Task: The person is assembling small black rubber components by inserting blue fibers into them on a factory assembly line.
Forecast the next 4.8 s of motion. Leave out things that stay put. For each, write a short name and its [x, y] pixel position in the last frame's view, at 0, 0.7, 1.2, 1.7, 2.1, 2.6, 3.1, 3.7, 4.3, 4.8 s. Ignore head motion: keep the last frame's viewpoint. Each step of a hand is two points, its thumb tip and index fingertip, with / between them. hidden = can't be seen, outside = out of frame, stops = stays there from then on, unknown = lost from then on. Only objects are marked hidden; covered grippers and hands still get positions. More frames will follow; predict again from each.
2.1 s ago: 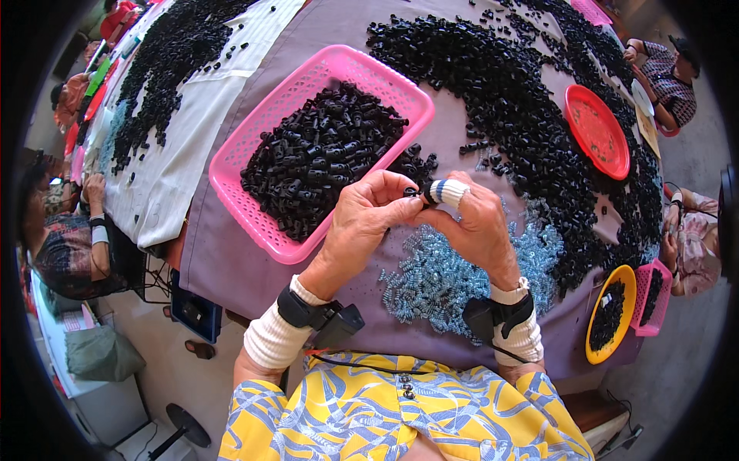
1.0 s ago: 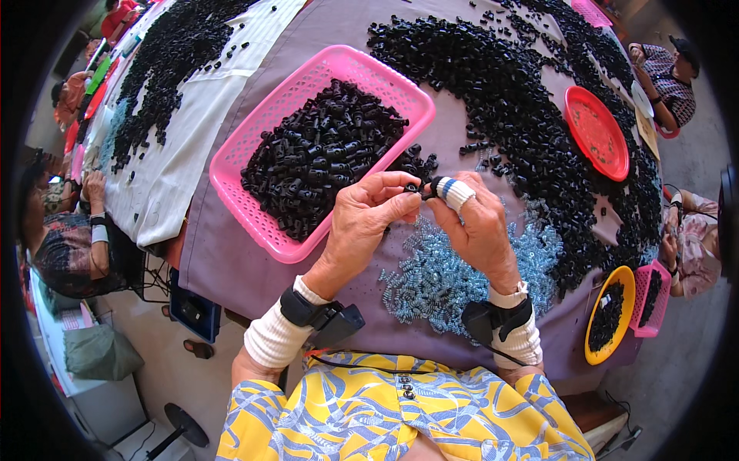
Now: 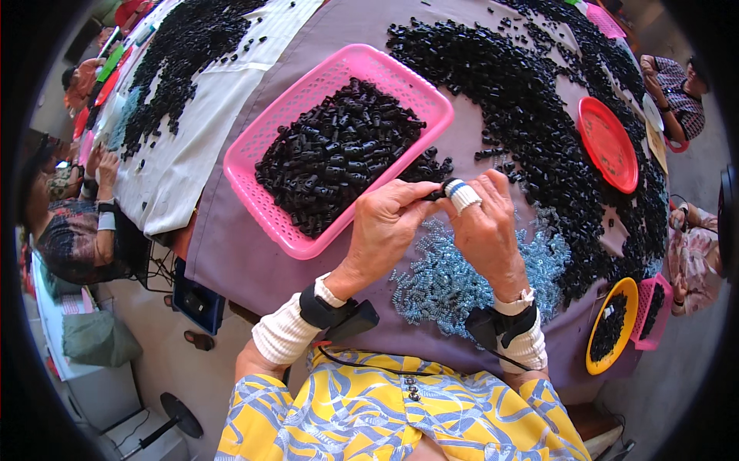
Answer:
black rubber component assembly: [436, 194] [431, 195] [431, 200] [431, 203] [433, 199] [439, 202] [440, 206] [378, 154] hidden hidden
left hand: [429, 206]/[433, 184] [421, 206]/[429, 185] [417, 210]/[430, 189] [422, 214]/[429, 195] [428, 208]/[434, 192] [429, 196]/[441, 210] [426, 196]/[444, 211] [390, 175]/[387, 168] [368, 175]/[362, 155] [379, 190]/[377, 179]
right hand: [445, 203]/[451, 193] [446, 206]/[450, 198] [446, 215]/[448, 207] [447, 219]/[448, 212] [434, 218]/[447, 206] [433, 215]/[451, 205] [433, 218]/[452, 213] [464, 209]/[477, 192] [439, 203]/[443, 200] [415, 208]/[414, 207]

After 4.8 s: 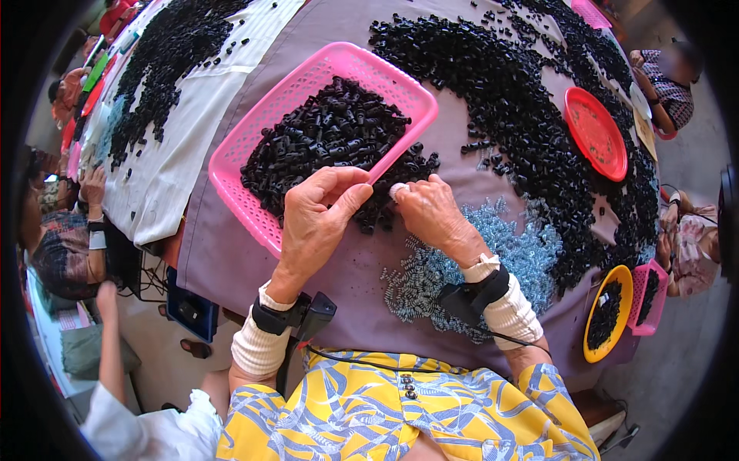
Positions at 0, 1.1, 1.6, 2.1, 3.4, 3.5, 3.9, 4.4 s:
small black rubber cap: hidden hidden hidden hidden [404, 202] [404, 204] [373, 167] [364, 173]
left hand: [365, 189]/[363, 177] [391, 208]/[392, 197] [389, 237]/[393, 216] [377, 248]/[384, 212] [387, 224]/[388, 207] [395, 214]/[395, 193] [375, 167]/[377, 154] [369, 181]/[366, 161]
right hand: [403, 204]/[402, 203] [411, 203]/[411, 202] [626, 282]/[626, 286] [603, 246]/[606, 251] [407, 212]/[412, 201] [409, 213]/[415, 203] [442, 173]/[448, 169] [427, 191]/[429, 187]

